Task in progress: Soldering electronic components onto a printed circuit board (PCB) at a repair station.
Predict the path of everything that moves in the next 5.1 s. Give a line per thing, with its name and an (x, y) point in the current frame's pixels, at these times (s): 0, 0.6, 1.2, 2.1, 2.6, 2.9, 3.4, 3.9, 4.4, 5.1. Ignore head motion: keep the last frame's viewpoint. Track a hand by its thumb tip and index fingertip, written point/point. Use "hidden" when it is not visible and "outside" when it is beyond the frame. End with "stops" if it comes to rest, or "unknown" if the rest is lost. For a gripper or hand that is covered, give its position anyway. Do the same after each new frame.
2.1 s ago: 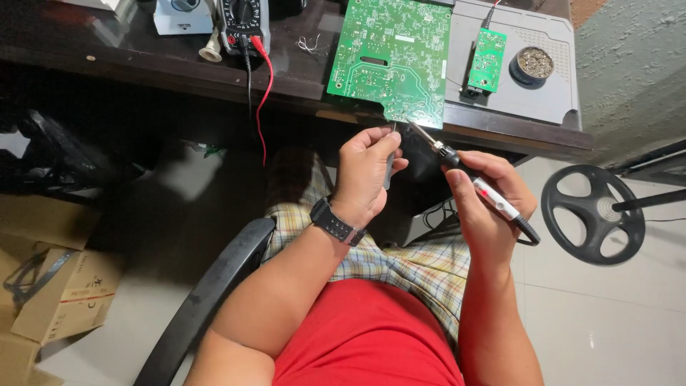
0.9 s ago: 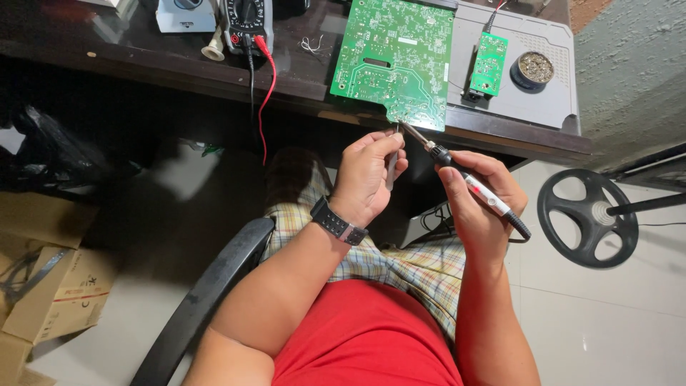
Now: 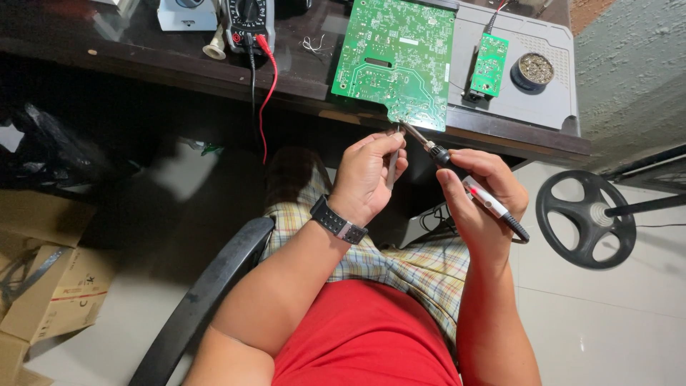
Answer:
soldering iron: (460, 175) (527, 163) (583, 101) (506, 177) (487, 181) (470, 184) (460, 180) (455, 182) (452, 186) (473, 185)
metal tweezers: (393, 162) (391, 163) (387, 149) (396, 160) stops
right hand: (442, 169)/(457, 158) (514, 154)/(531, 147) (565, 85)/(571, 84) (495, 166)/(508, 161) (473, 171)/(489, 162) (454, 174)/(468, 166) (443, 173)/(458, 163) (437, 172)/(450, 163) (433, 177)/(443, 166) (453, 172)/(467, 160)

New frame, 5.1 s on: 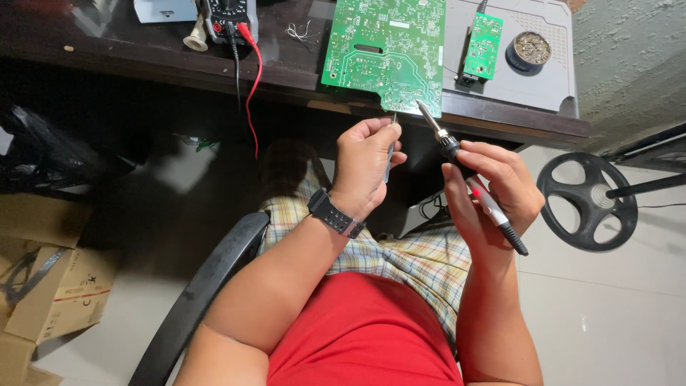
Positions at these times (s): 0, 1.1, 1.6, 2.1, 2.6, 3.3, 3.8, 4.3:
soldering iron: (467, 175) (456, 174) (450, 169) (451, 165) (452, 166) (463, 168) (466, 168) (458, 170)
right hand: (446, 162)/(461, 149) (436, 165)/(449, 152) (430, 161)/(441, 150) (432, 157)/(444, 146) (432, 158)/(444, 148) (443, 160)/(457, 150) (447, 160)/(461, 150) (438, 160)/(452, 150)

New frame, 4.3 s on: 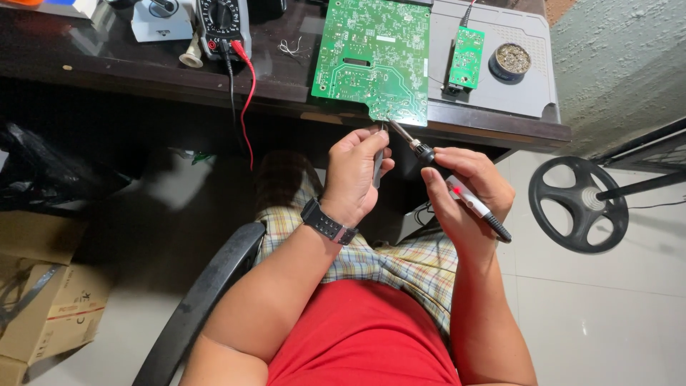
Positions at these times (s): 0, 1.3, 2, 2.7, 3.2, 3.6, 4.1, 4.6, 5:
soldering iron: (445, 175) (449, 166) (444, 165) (444, 165) (444, 164) (442, 164) (445, 162) (446, 162) (448, 155)
right hand: (425, 166)/(438, 156) (432, 159)/(444, 150) (427, 161)/(439, 150) (428, 160)/(438, 151) (427, 160)/(438, 148) (425, 160)/(437, 148) (430, 156)/(439, 146) (430, 160)/(439, 148) (430, 153)/(439, 142)

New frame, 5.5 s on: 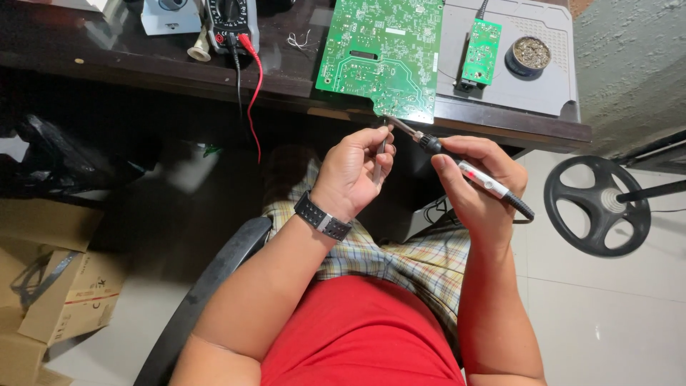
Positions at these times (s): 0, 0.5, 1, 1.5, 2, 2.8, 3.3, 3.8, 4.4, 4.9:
soldering iron: (456, 162) (459, 163) (454, 166) (463, 170) (463, 168) (456, 170) (451, 171) (443, 176) (440, 182) (472, 170)
metal tweezers: (382, 151) (384, 151) (382, 151) (383, 153) (385, 155) (386, 155) (386, 155) (386, 154) (384, 154) (372, 166)
left hand: (388, 129)/(390, 128) (389, 130)/(392, 129) (388, 130)/(392, 128) (390, 130)/(391, 129) (390, 129)/(390, 131) (392, 127)/(393, 130) (393, 128)/(395, 129) (394, 130)/(392, 132) (395, 133)/(391, 129) (383, 148)/(382, 143)
right hand: (436, 157)/(448, 144) (440, 157)/(452, 146) (437, 160)/(448, 149) (446, 164)/(458, 152) (445, 163)/(458, 150) (437, 163)/(451, 154) (433, 164)/(447, 154) (425, 166)/(438, 156) (424, 174)/(428, 165) (459, 164)/(470, 153)

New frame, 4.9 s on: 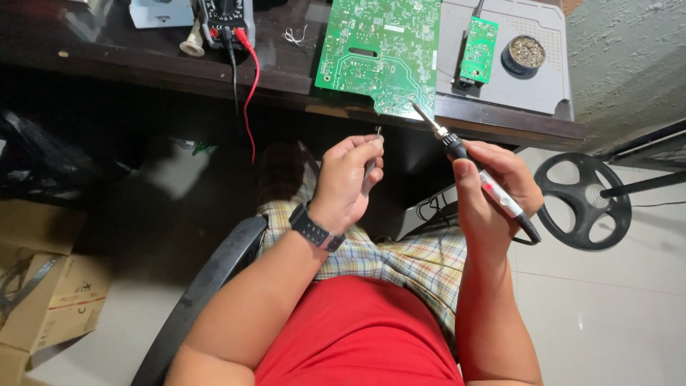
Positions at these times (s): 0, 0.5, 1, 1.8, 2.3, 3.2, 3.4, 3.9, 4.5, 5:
soldering iron: (473, 166) (465, 168) (483, 170) (484, 174) (485, 166) outside outside outside outside outside
metal tweezers: (371, 163) (374, 163) (377, 156) (340, 132) (338, 125) (408, 74) (410, 60) (401, 32) (366, 14) (328, 23)
tiny electronic component: (378, 130) (384, 126) (386, 115) (362, 116) (360, 113) (430, 59) (433, 46) (424, 23) (388, 4) (349, 9)
left hand: (382, 145)/(380, 140) (386, 141)/(388, 134) (386, 129)/(388, 125) (360, 126)/(360, 112) (357, 120)/(359, 109) (419, 70)/(427, 59) (420, 58)/(430, 46) (411, 36)/(421, 20) (374, 16)/(386, 2) (339, 21)/(344, 8)
right hand: (460, 160)/(471, 150) (453, 162)/(465, 152) (471, 162)/(478, 151) (471, 165)/(479, 150) (472, 160)/(480, 147) outside outside outside outside (423, 25)/(428, 17)

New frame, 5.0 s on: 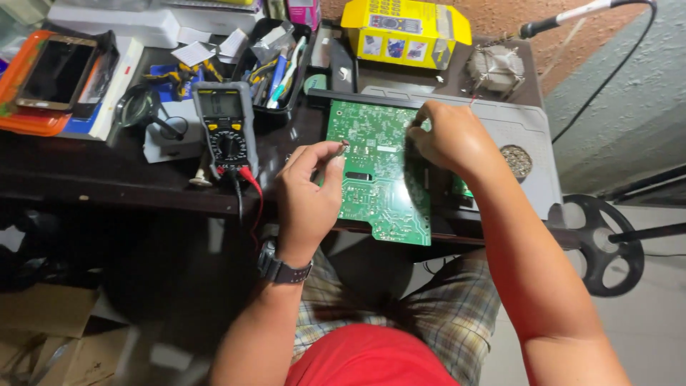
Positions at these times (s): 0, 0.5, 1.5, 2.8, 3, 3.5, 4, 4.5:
metal tweezers: (326, 164) (327, 159) hidden hidden (366, 167) stops
large green circuit board: (381, 166) (383, 152) (507, 68) (471, 79) (463, 84) (102, 137) outside outside
tiny electronic component: (345, 144) (347, 141) (391, 154) (390, 162) (390, 162) (390, 162) (390, 162) hidden
left hand: (336, 157)/(341, 147) (339, 155)/(343, 145) (369, 172)/(377, 155) (368, 145)/(353, 160) (331, 157)/(346, 138) outside/(80, 218) outside outside
right hand: (415, 132)/(419, 121) (422, 121)/(444, 87) (568, 54)/(593, 8) (529, 61)/(555, 15) (527, 64)/(557, 17) (294, 78)/(300, 40) (36, 364)/outside (10, 346)/outside

